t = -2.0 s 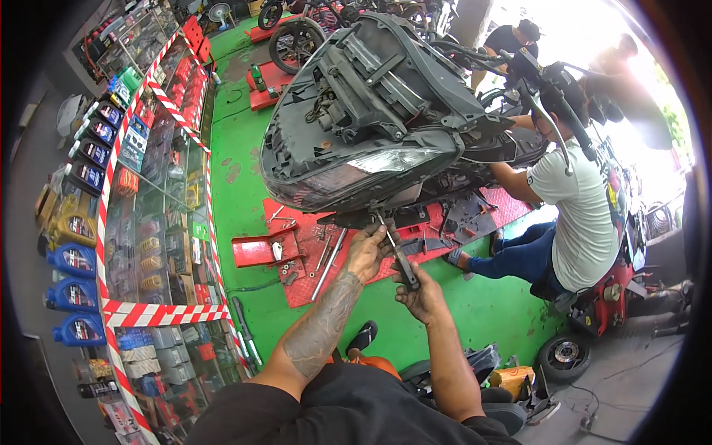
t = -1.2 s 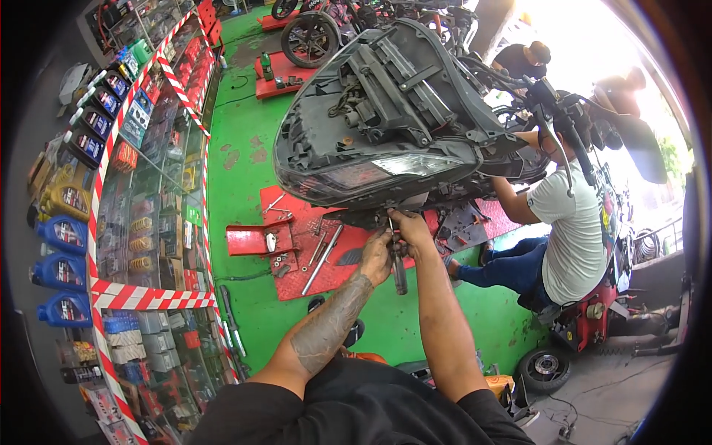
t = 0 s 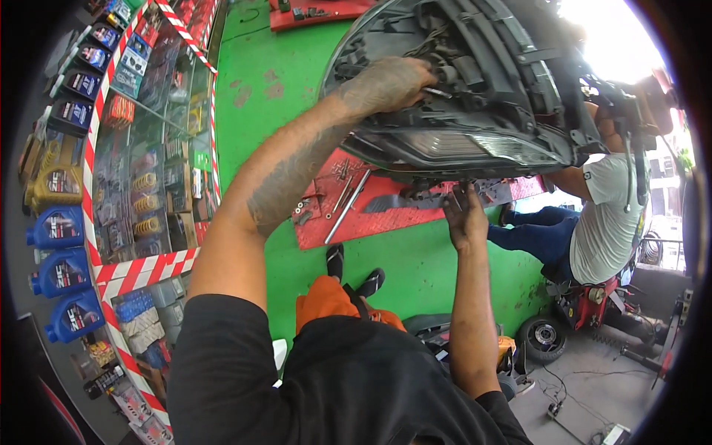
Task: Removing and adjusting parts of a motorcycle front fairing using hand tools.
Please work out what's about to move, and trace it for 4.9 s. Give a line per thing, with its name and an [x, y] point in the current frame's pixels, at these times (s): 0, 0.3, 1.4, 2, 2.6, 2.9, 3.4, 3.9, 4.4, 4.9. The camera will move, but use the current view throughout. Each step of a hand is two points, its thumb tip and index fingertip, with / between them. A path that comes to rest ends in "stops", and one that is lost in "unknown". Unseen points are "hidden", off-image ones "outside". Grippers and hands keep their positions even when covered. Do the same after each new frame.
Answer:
black-handled screwdriver: [432, 91] [302, 103] hidden [553, 226] [564, 208] [567, 208] [578, 205] stops
left hand: [424, 99]/[428, 90] [323, 113]/[318, 104] [313, 247]/[311, 248] [570, 192]/[567, 200] [569, 178]/[563, 188] [573, 177]/[566, 188] [576, 171]/[575, 181] [572, 177]/[569, 177] stops
right hand: [468, 187]/[463, 184] [470, 192]/[469, 188] [473, 226]/[468, 218] [557, 245]/[539, 234] [569, 225]/[554, 236] [576, 221]/[558, 226] [583, 227]/[577, 216] [583, 243]/[594, 223] [583, 240]/[599, 228] [575, 240]/[590, 222]

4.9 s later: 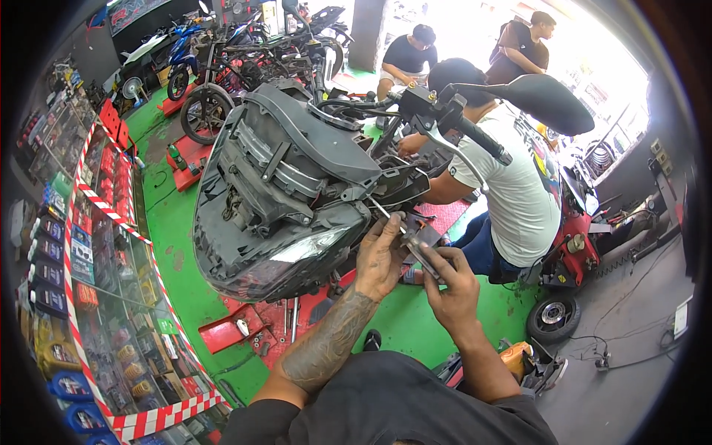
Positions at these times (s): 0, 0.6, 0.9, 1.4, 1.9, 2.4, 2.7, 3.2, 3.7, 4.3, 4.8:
black-handled screwdriver: [412, 241] [415, 244] [413, 241] [403, 250] [393, 259] [398, 258] [396, 246] [410, 238] [415, 230] [417, 231] [427, 227]
left hand: [393, 221]/[402, 214] [391, 219]/[398, 214] [389, 218]/[396, 210] [385, 221]/[394, 216] [375, 227]/[385, 223] [387, 223]/[396, 221] [382, 212]/[389, 208] [390, 207]/[395, 203] [390, 200]/[395, 200] [398, 204]/[401, 206] [400, 206]/[406, 199]
right hand: [427, 270]/[432, 244] [433, 271]/[441, 249] [440, 268]/[432, 258] [434, 212]/[420, 215] [363, 196]/[365, 211] [443, 231]/[435, 232] [453, 279]/[447, 258] [447, 257]/[422, 269] [427, 254]/[422, 250] [429, 256]/[433, 221] [444, 252]/[443, 235]

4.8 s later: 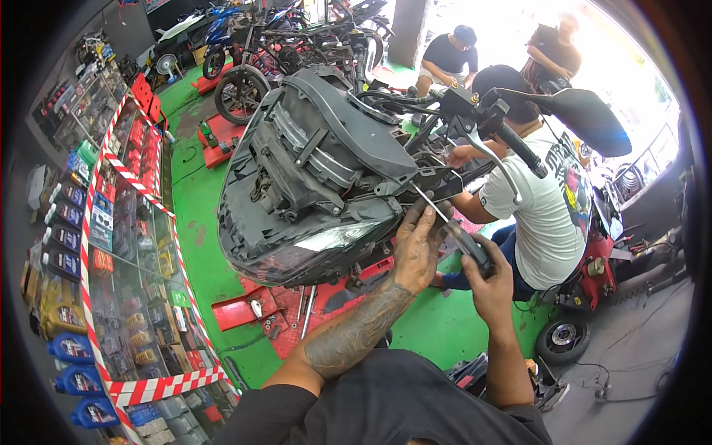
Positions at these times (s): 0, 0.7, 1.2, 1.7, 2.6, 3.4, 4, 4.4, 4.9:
black-handled screwdriver: [455, 231] [457, 234] [459, 233] [449, 244] [441, 241] [358, 230] [354, 192] [354, 231] [310, 262]
front fairing with headlight assembly: [309, 187] [309, 187] [309, 187] [309, 187] [309, 187] [309, 187] [319, 186] [328, 181] [343, 188]
left hand: [430, 207]/[437, 200] [438, 208]/[444, 201] [434, 207]/[443, 202] [427, 211]/[438, 203] [413, 204]/[427, 207] [385, 217]/[374, 216] [386, 194]/[365, 190] [377, 187]/[359, 193] [338, 199]/[323, 187]
right hand: [469, 259]/[470, 241] [468, 262]/[474, 238] [479, 255]/[474, 243] [464, 191]/[448, 200] [409, 182]/[397, 195] [428, 208]/[419, 214] [416, 178]/[416, 164] [420, 178]/[420, 169] [440, 198]/[443, 179]

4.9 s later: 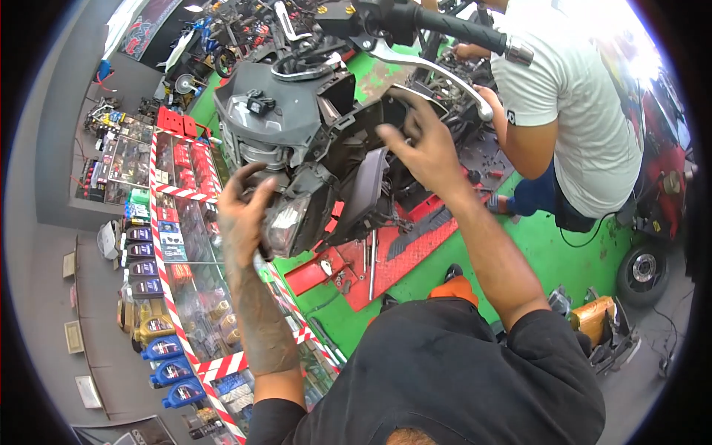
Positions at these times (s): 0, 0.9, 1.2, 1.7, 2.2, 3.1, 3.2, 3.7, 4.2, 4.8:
black-handled screwdriver: [293, 234] [291, 262] [288, 265] [279, 289] [284, 256] [279, 252] [280, 250] [278, 250] [271, 276] [269, 272]
front fairing with headlight assembly: [280, 167] [276, 164] [282, 162] [288, 164] [285, 168] [331, 175] [332, 176] [347, 189] [351, 182] [362, 167]
left hand: [272, 181]/[265, 173] [254, 248]/[279, 230] [252, 250]/[279, 229] [252, 265]/[269, 261] [263, 230]/[274, 226] [258, 239]/[278, 226] [258, 240]/[278, 226] [256, 241]/[282, 231] [259, 245]/[290, 235] [258, 247]/[285, 234]
right hand: [393, 135]/[396, 109] [356, 213]/[345, 228] [353, 214]/[341, 226] [319, 224]/[337, 207] [369, 210]/[370, 207] [343, 222]/[405, 199] [344, 224]/[407, 201] [328, 222]/[384, 193] [335, 227]/[379, 190] [371, 254]/[417, 240]

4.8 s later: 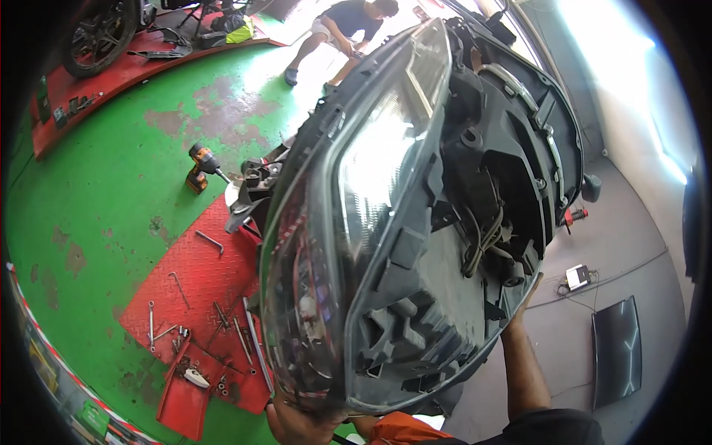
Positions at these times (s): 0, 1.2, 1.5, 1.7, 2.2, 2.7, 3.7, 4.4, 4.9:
black-handled screwdriver: [339, 438] [285, 403] [275, 402] [272, 398] [283, 427] [257, 393] stops
front fairing with headlight assembly: [417, 228] [358, 225] [343, 220] [342, 219] [340, 237] stops
left hand: [337, 414]/[287, 362] [240, 397]/[207, 354] [227, 399]/[195, 359] [226, 398]/[192, 357] [249, 422]/[261, 416] [267, 391]/[255, 390] [287, 406]/[271, 397] outside/[260, 444] outside
right hand: [518, 288]/[524, 271] [521, 263]/[488, 259] [519, 264]/[492, 270] [522, 261]/[495, 263] [367, 388]/[367, 392] [240, 368]/[237, 365] [283, 391]/[273, 404] [380, 382]/[377, 373] [375, 393]/[371, 388]

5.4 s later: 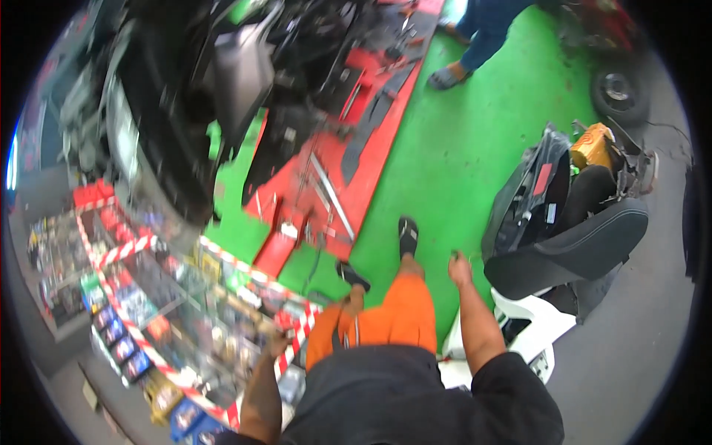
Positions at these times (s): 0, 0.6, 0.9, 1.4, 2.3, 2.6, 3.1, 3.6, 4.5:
black plastic cover with pointed tip: hidden hidden hidden hidden [327, 14] [327, 14] [327, 14] [324, 19] [305, 6]
left hand: [297, 336]/[298, 327] [279, 341]/[281, 336] [256, 329]/[258, 325] [218, 309]/[221, 304] [162, 208]/[165, 207] [161, 149]/[163, 148] [223, 43]/[225, 42] [328, 21]/[329, 23] [317, 11]/[321, 11]
right hand: [455, 261]/[458, 254] [333, 171]/[344, 144] [106, 186]/[91, 155] [126, 156]/[109, 131] [87, 230]/[101, 231] [69, 162]/[64, 153] [80, 100]/[69, 102] [198, 26]/[200, 17] [166, 28]/[169, 10]

